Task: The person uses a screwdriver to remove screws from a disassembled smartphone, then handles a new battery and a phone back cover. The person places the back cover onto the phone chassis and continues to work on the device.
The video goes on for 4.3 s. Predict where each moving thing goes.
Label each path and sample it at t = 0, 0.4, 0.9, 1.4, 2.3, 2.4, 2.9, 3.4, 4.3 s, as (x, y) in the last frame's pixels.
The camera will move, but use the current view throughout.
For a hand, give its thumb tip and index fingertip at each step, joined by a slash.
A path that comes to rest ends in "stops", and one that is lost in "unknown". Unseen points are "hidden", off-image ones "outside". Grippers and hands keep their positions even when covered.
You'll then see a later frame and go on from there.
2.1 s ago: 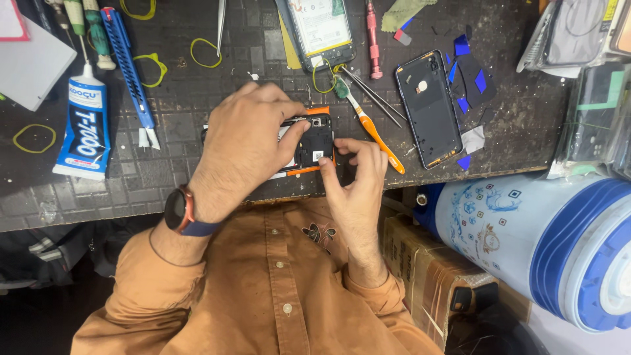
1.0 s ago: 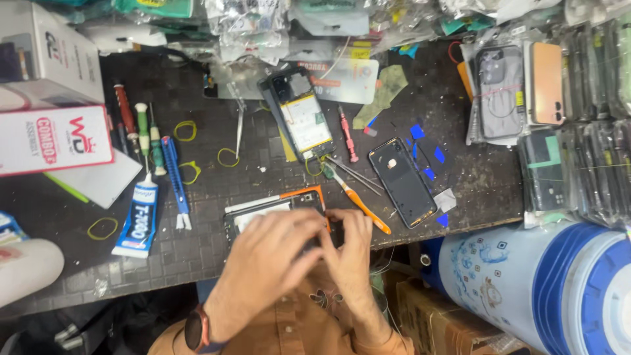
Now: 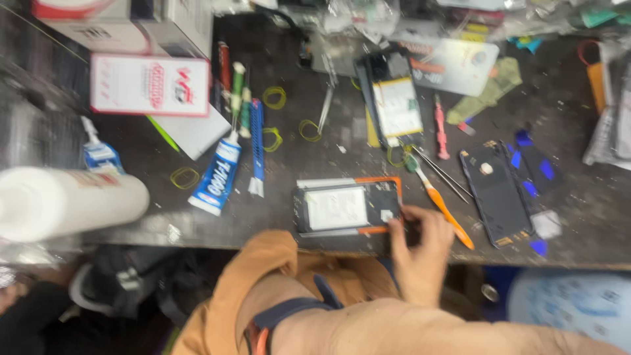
pink precision screwdriver: (441, 126) (441, 126) (441, 126) (438, 123) (537, 200) (525, 201) (522, 202) (438, 190) (420, 182)
left hand: outside/(444, 336) (431, 349)/(437, 323) (408, 273)/(406, 257) (365, 228)/(370, 201) (365, 225)/(371, 198) (364, 226)/(371, 199) (364, 226)/(370, 199) (362, 227)/(378, 194) (363, 227)/(375, 197)
right hand: (391, 218)/(403, 209) (399, 211)/(412, 202) (390, 222)/(401, 210) (436, 155)/(449, 147) (560, 208)/(551, 208) (543, 208)/(535, 208) (551, 212)/(541, 208) (425, 204)/(467, 183) (406, 192)/(455, 169)

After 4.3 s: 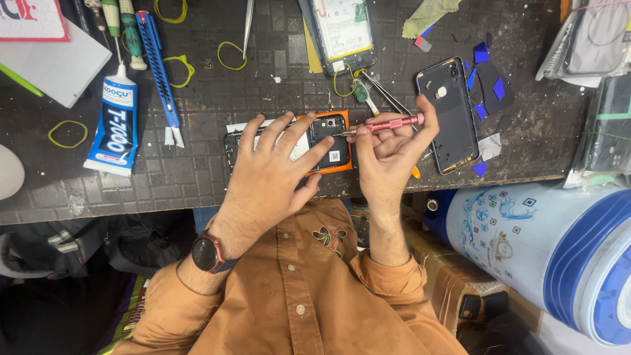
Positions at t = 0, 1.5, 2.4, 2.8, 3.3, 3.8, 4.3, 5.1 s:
pink precision screwdriver: (383, 125) hidden (326, 149) (353, 142) (471, 155) (497, 172) (482, 173) (399, 153)
right hand: (363, 128)/(420, 96) (352, 145)/(367, 132) (348, 141)/(384, 127) (347, 143)/(369, 129) (420, 148)/(486, 148) (462, 164)/(521, 173) (456, 167)/(526, 166) (374, 150)/(435, 124)

